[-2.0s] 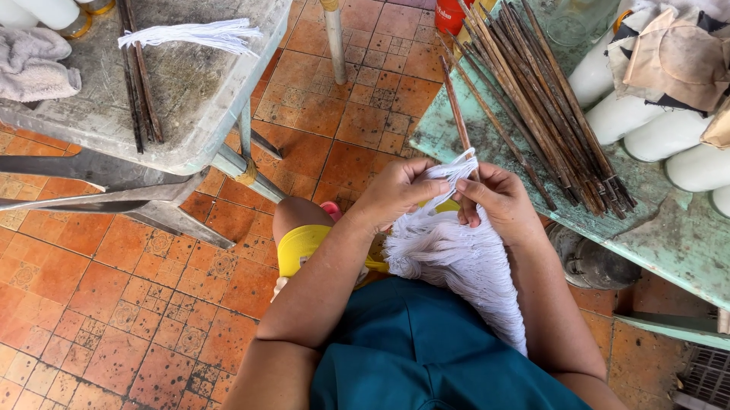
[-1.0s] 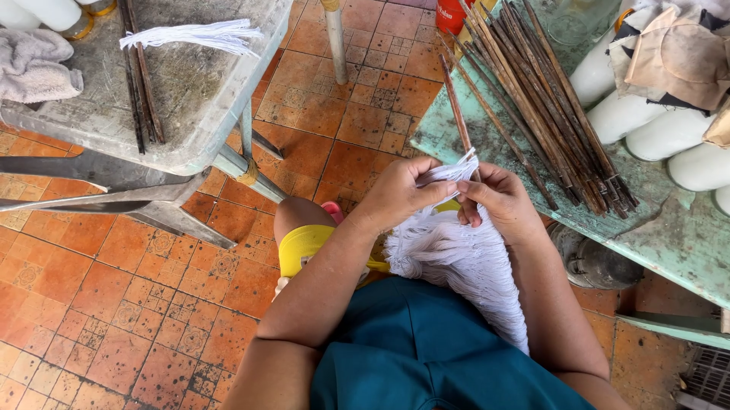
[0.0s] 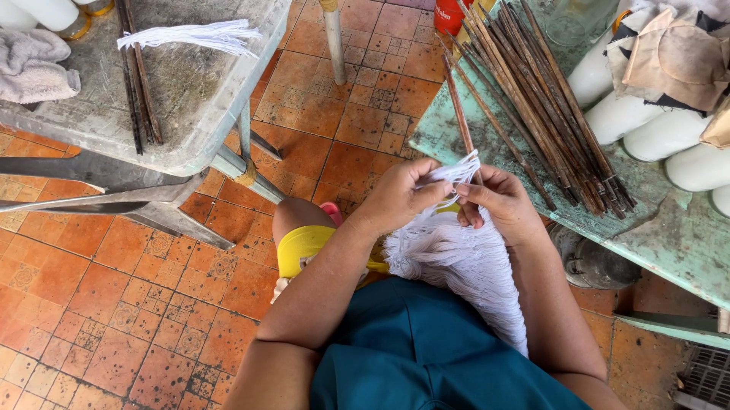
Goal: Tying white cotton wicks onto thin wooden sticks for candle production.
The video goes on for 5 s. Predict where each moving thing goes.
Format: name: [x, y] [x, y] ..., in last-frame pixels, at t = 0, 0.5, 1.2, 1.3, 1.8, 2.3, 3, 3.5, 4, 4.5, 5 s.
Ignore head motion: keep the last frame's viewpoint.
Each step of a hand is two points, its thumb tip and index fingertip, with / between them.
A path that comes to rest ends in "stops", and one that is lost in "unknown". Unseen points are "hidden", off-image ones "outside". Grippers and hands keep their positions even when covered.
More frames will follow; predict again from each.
small bunch of white wicks: [456, 172] [457, 171] [442, 153] [440, 152] [443, 170] [443, 168] [444, 176] [446, 173] [445, 172] [451, 178] [449, 170]
left hand: [449, 187]/[446, 190] [453, 185]/[444, 186] [436, 155]/[431, 158] [432, 155]/[432, 165] [452, 188]/[468, 165] [465, 210]/[464, 204] [436, 207]/[449, 199] [444, 194]/[441, 199] [445, 192]/[440, 190] [452, 202]/[445, 197] [447, 193]/[448, 185]
right hand: [457, 190]/[462, 197] [463, 182]/[464, 193] [451, 189]/[450, 194] [453, 185]/[448, 192] [467, 191]/[468, 160] [460, 193]/[452, 193] [460, 219]/[461, 198] [457, 219]/[462, 191] [461, 216]/[463, 191] [463, 208]/[462, 188] [462, 206]/[461, 183]

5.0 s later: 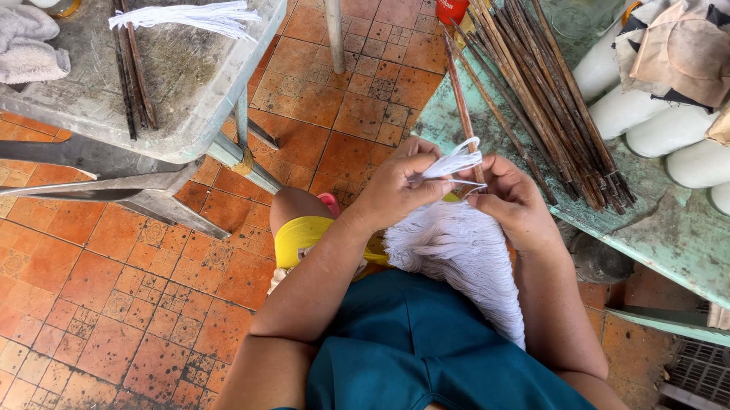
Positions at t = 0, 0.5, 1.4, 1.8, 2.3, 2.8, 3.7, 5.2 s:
pointed reddish wooden stick loaded with white wicks: [476, 223] [464, 220] [466, 218] [463, 213] [484, 218] [482, 220] [481, 220] [473, 203]
thin light brown wooden stick: [503, 123] [503, 123] [503, 123] [512, 130] [401, 100] outside outside [120, 47]
small bunch of white wicks: [453, 163] [429, 141] [432, 140] [441, 138] [461, 140] [445, 141] [443, 142] outside
left hand: [450, 187]/[452, 178] [420, 147]/[419, 150] [357, 161]/[350, 137] [503, 137]/[508, 130] [436, 112]/[439, 111] outside outside [213, 59]/[224, 5]
right hand: [465, 200]/[464, 176] [449, 191]/[437, 160] [463, 177]/[444, 121] [467, 177]/[442, 125] [493, 172]/[466, 109] [490, 148]/[439, 118] [502, 154]/[430, 115] [479, 139]/[451, 118]

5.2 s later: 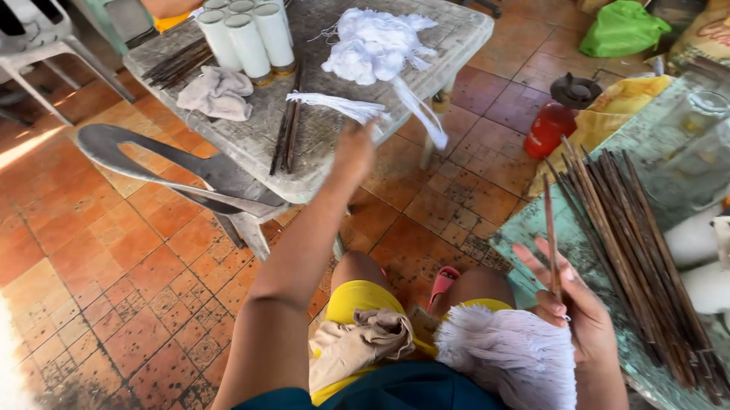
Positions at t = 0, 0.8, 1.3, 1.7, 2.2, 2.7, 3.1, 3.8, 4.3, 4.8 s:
small bunch of white wicks: [417, 108] [361, 99] stops
small bunch of white wicks: hidden hidden hidden hidden [545, 306] [545, 302] [530, 298] [530, 300] [545, 269] [537, 282]
left hand: [358, 146]/[379, 114] [481, 242]/[490, 235] [548, 303]/[546, 301] [545, 307]/[546, 308] [540, 303]/[543, 296] [534, 296]/[532, 294] [523, 287]/[522, 286] [528, 291]/[526, 293] [536, 263]/[532, 275] [548, 334]/[543, 316]
right hand: [564, 270]/[538, 243] [573, 274]/[549, 268] [585, 293]/[545, 278] [540, 332]/[540, 277] [536, 343]/[538, 274] [540, 324]/[542, 276] [538, 302]/[547, 277] [538, 302]/[545, 278] [567, 296]/[550, 270] [547, 302]/[545, 295]

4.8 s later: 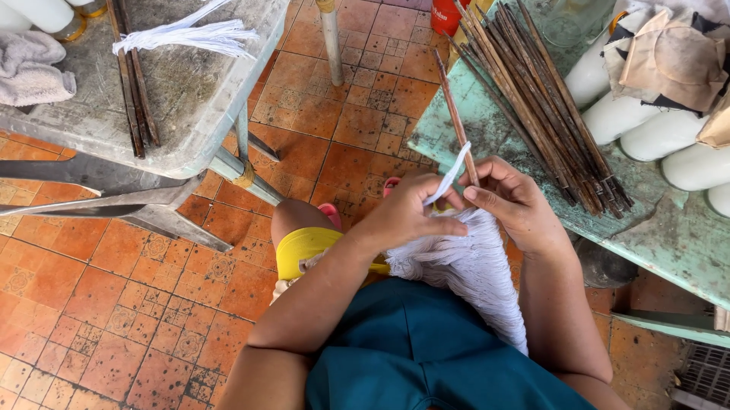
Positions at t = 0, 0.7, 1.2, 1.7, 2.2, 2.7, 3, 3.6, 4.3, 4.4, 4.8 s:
left hand: [468, 225]/[462, 208] [449, 199]/[447, 202] [452, 194]/[449, 201] [448, 181]/[449, 187] [459, 209]/[455, 202] [449, 175]/[449, 185] [450, 190]/[442, 197] [437, 168]/[433, 179] [442, 186]/[447, 199] [446, 193]/[450, 207] [451, 200]/[442, 209]
right hand: [463, 193]/[460, 187] [466, 211]/[465, 186] [459, 219]/[462, 186] [459, 218]/[462, 185] [458, 205]/[462, 180] [458, 217]/[459, 184] [457, 217]/[460, 183] [458, 219]/[460, 184] [461, 210]/[461, 183] stops

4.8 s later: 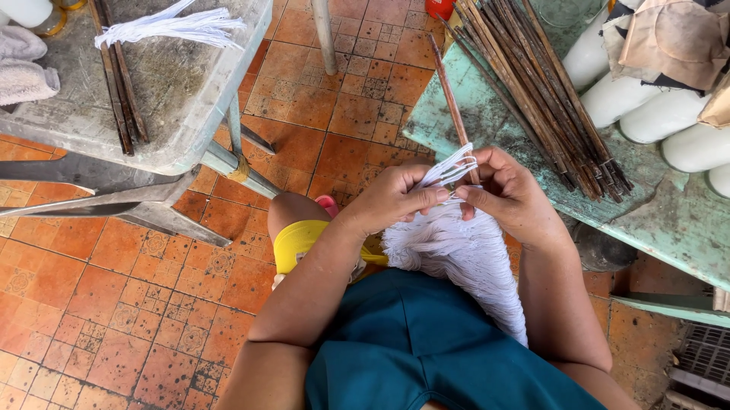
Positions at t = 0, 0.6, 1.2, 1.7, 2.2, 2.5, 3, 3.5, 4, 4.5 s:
pointed reddish wooden stick loaded with white wicks: [473, 224] [473, 225] [467, 226] [463, 225] [459, 221] [454, 220] [460, 221] [463, 218] [461, 222] [491, 208]
small bunch of white wicks: [448, 169] [449, 168] [444, 163] [438, 167] [434, 156] [419, 149] [433, 172] [434, 168] [424, 149] [433, 161]
left hand: [447, 189]/[438, 198] [447, 191]/[441, 199] [450, 182]/[445, 193] [472, 212]/[462, 205] [434, 175]/[439, 181] [423, 158]/[433, 166] [453, 210]/[452, 201] [446, 205]/[447, 197] [433, 164]/[427, 172] [395, 207]/[398, 215]
right hand: [458, 194]/[458, 168] [456, 200]/[457, 170] [459, 198]/[450, 158] [462, 206]/[455, 147] [465, 213]/[454, 148] [459, 218]/[454, 137] [458, 228]/[448, 146] [468, 221]/[461, 142] [455, 206]/[452, 134] [496, 162]/[479, 164]

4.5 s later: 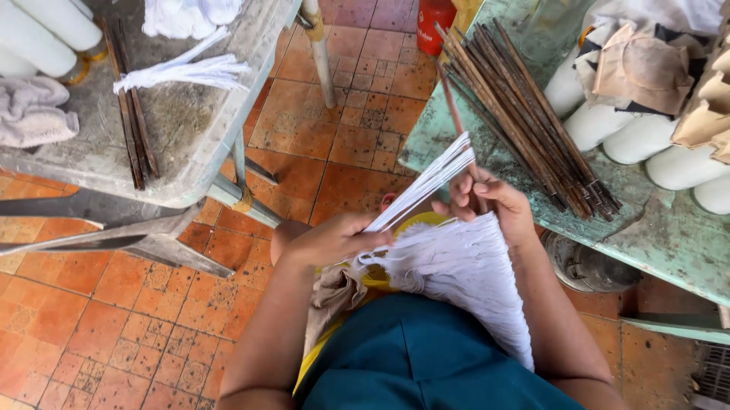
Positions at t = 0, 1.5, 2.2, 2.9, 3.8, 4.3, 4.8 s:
pointed reddish wooden stick loaded with white wicks: [479, 230] [469, 205] [475, 221] [447, 243] [448, 246] [451, 248] [455, 242]
thin dark wooden stick: [502, 139] [492, 156] [428, 172] [193, 122] [225, 107] [260, 94] [425, 169]
small bunch of white wicks: [422, 188] [441, 170] [442, 173] [409, 181] [406, 188] [411, 186] [430, 180]
left hand: [388, 233]/[392, 240] [483, 146]/[485, 143] [422, 179]/[419, 178] [164, 117]/[161, 113] [186, 93]/[192, 89] [237, 80]/[243, 67] [381, 174]/[387, 159]
right hand: [480, 187]/[465, 189] [467, 173]/[447, 144] [470, 174]/[446, 144] [448, 185]/[392, 157] [436, 179]/[390, 170] [449, 171]/[397, 166] [456, 162]/[419, 142]

